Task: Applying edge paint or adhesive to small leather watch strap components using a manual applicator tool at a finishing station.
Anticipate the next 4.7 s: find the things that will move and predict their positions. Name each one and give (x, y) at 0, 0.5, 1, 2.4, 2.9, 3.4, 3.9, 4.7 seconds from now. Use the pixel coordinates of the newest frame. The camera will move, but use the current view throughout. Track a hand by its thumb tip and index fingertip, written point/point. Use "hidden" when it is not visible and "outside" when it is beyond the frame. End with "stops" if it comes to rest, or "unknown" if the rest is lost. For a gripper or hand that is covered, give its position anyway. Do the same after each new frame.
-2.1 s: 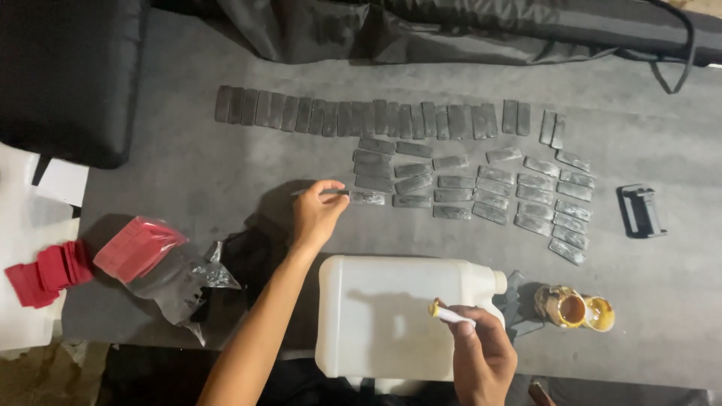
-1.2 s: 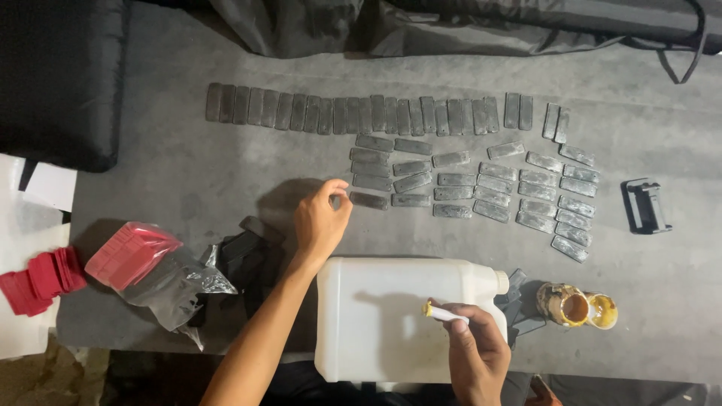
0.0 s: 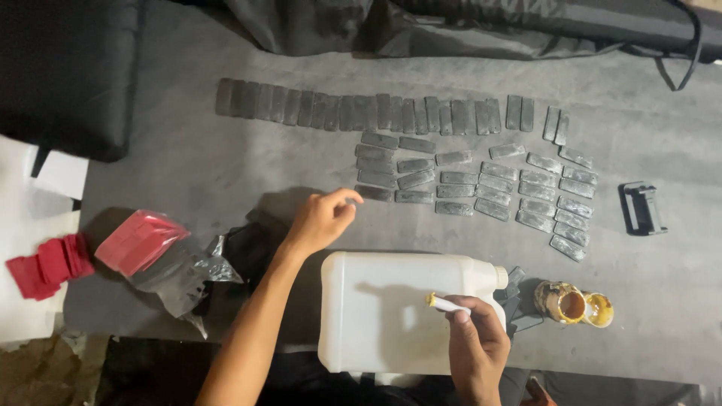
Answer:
white glue applicator stick with yellow tip: (448, 306) (423, 327) (381, 382) (467, 388) (541, 385) (617, 346) (603, 316) (597, 358)
left hand: (347, 210)/(358, 206) (283, 305)/(284, 299) (279, 283)/(268, 271) (402, 345)/(399, 333) (404, 358)/(401, 338) (405, 354)/(401, 332) (401, 346)/(397, 328) (399, 347)/(396, 332)
right hand: (461, 313)/(454, 303) (436, 337)/(433, 324) (392, 391)/(389, 376) (484, 404)/(478, 389) (559, 401)/(549, 384) (630, 359)/(626, 349) (608, 322)/(605, 317) (612, 356)/(601, 360)

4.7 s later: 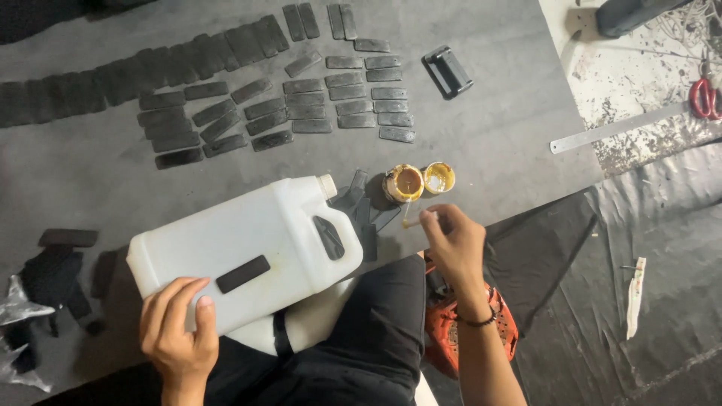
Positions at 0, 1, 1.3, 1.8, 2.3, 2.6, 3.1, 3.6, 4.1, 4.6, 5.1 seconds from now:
white glue applicator stick with yellow tip: (420, 219) (298, 276) (250, 280) (246, 279) (254, 269) (257, 271) (253, 279) (245, 298) (286, 269) (264, 276) (273, 261)
left hand: (200, 295)/(206, 282) (208, 299)/(199, 290) (215, 300)/(199, 290) (206, 304)/(197, 287) (210, 301)/(201, 288) (218, 297)/(203, 292) (217, 294)/(207, 273) (217, 297)/(216, 274) (249, 281)/(234, 266) (247, 286)/(230, 277) (246, 285)/(229, 277)
right hand: (428, 211)/(425, 220) (318, 282)/(318, 272) (262, 284)/(266, 266) (253, 280)/(259, 265) (263, 273)/(260, 266) (264, 273)/(253, 270) (265, 282)/(260, 274) (257, 303)/(262, 290) (295, 276)/(301, 263) (276, 276)/(271, 271) (280, 266)/(270, 266)

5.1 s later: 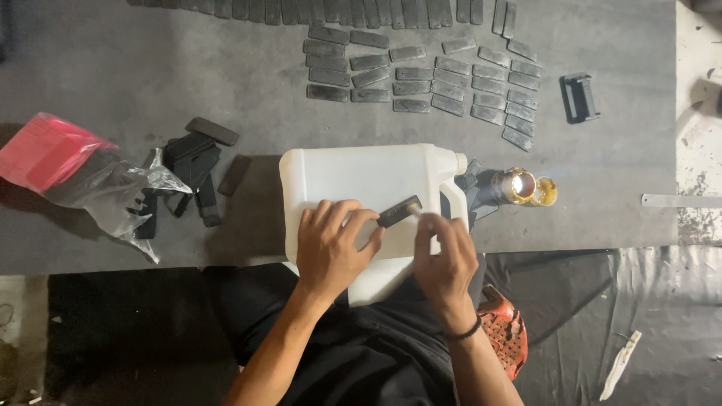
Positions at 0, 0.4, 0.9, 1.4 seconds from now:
right hand: (423, 221)/(418, 218) (426, 213)/(419, 210) (417, 220)/(410, 217) (435, 212)/(430, 209)

